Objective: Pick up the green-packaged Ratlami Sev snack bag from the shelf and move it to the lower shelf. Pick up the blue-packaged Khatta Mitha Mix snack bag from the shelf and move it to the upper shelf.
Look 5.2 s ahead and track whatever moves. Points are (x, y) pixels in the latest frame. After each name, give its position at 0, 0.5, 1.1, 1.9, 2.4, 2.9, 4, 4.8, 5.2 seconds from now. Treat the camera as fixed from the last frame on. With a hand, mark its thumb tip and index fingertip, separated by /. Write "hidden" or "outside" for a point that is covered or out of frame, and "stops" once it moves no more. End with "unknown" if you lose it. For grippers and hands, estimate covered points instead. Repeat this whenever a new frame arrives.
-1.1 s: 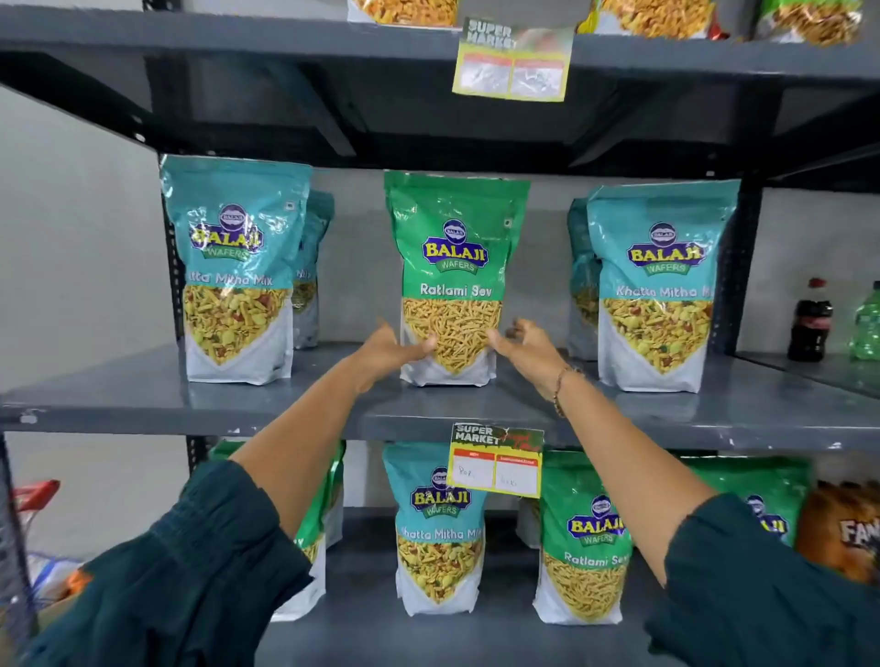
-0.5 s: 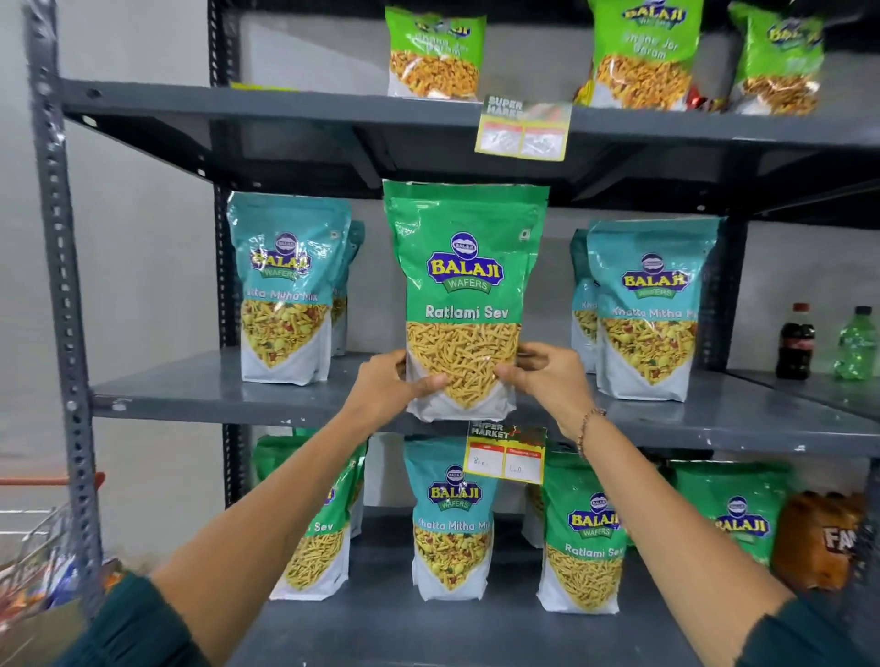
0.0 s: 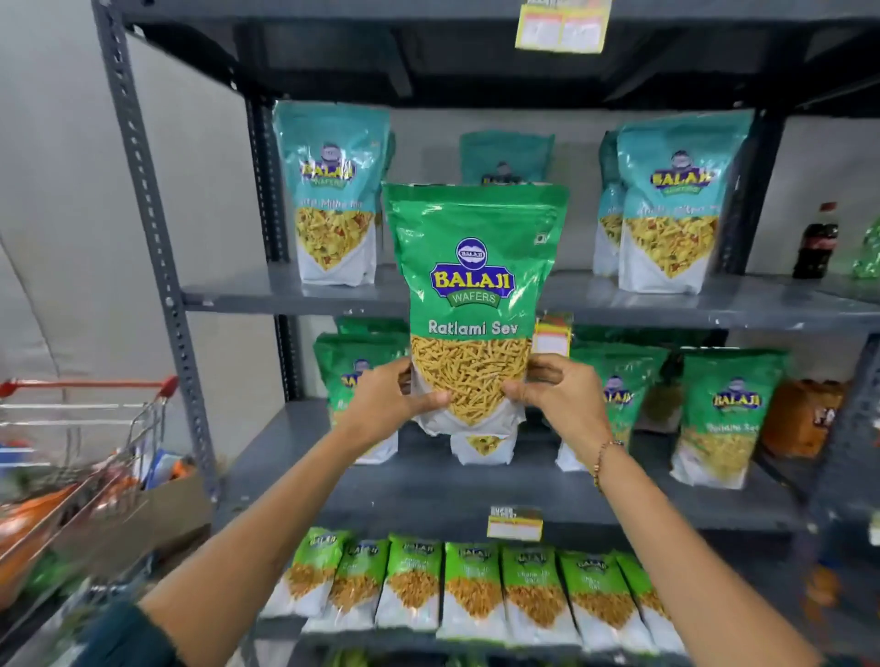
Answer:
green Ratlami Sev snack bag: (472, 311) (427, 410) (412, 412) stops
blue Khatta Mitha Mix snack bag: (483, 443) (483, 443) (483, 443) (483, 443) (483, 395) (503, 408) (532, 417) (504, 183) (514, 192)
left hand: (453, 401)/(437, 380) (414, 479)/(387, 444) (401, 469)/(378, 450) (485, 456)/(474, 436) (473, 438)/(450, 430) (475, 447)/(469, 435) (506, 494)/(482, 467) (480, 253)/(455, 255) (497, 246)/(484, 244)
right hand: (500, 390)/(512, 366) (448, 476)/(462, 458) (431, 464)/(441, 452) (507, 448)/(517, 444) (495, 441)/(531, 423) (507, 450)/(528, 436) (544, 503)/(565, 472) (517, 249)/(534, 246) (523, 247)/(537, 235)

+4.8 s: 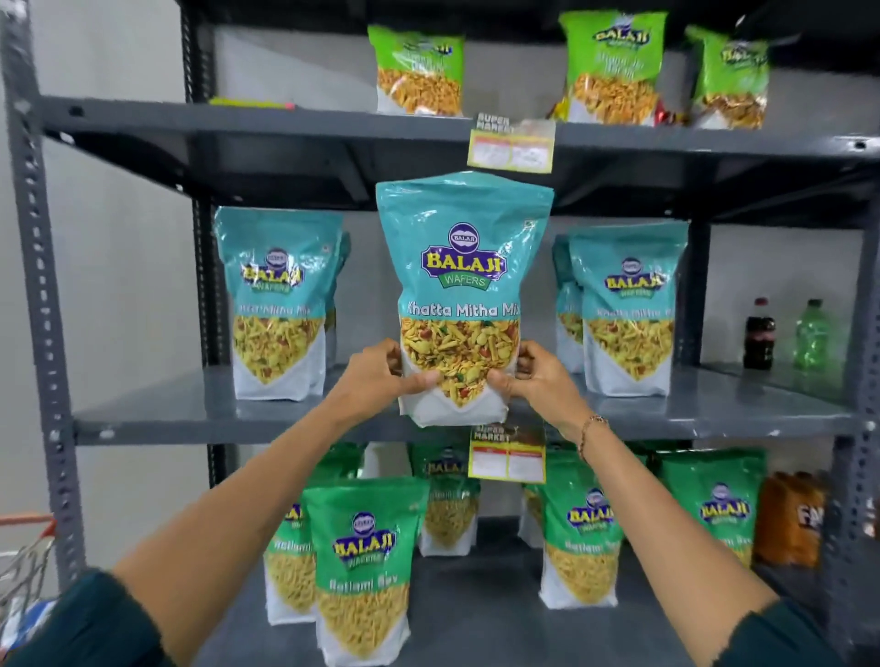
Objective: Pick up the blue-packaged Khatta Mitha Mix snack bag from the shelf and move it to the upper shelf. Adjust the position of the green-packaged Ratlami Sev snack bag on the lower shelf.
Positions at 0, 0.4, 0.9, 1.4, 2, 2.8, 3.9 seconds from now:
green Ratlami Sev snack bag: (364, 571) (364, 571) (364, 571) (364, 571) (364, 571) (370, 548) (454, 524)
blue Khatta Mitha Mix snack bag: (462, 300) (472, 301) (471, 311) (471, 311) (462, 334) stops
left hand: (440, 375)/(411, 375) (458, 357)/(444, 353) (465, 363)/(445, 361) (446, 365)/(425, 351) (389, 497)/(390, 510) (364, 635)/(327, 621) (449, 593)/(427, 575)
right hand: (481, 373)/(498, 364) (486, 357)/(499, 344) (486, 361)/(499, 348) (498, 358)/(513, 346) (441, 515)/(437, 511) (387, 638)/(398, 603) (475, 598)/(481, 573)

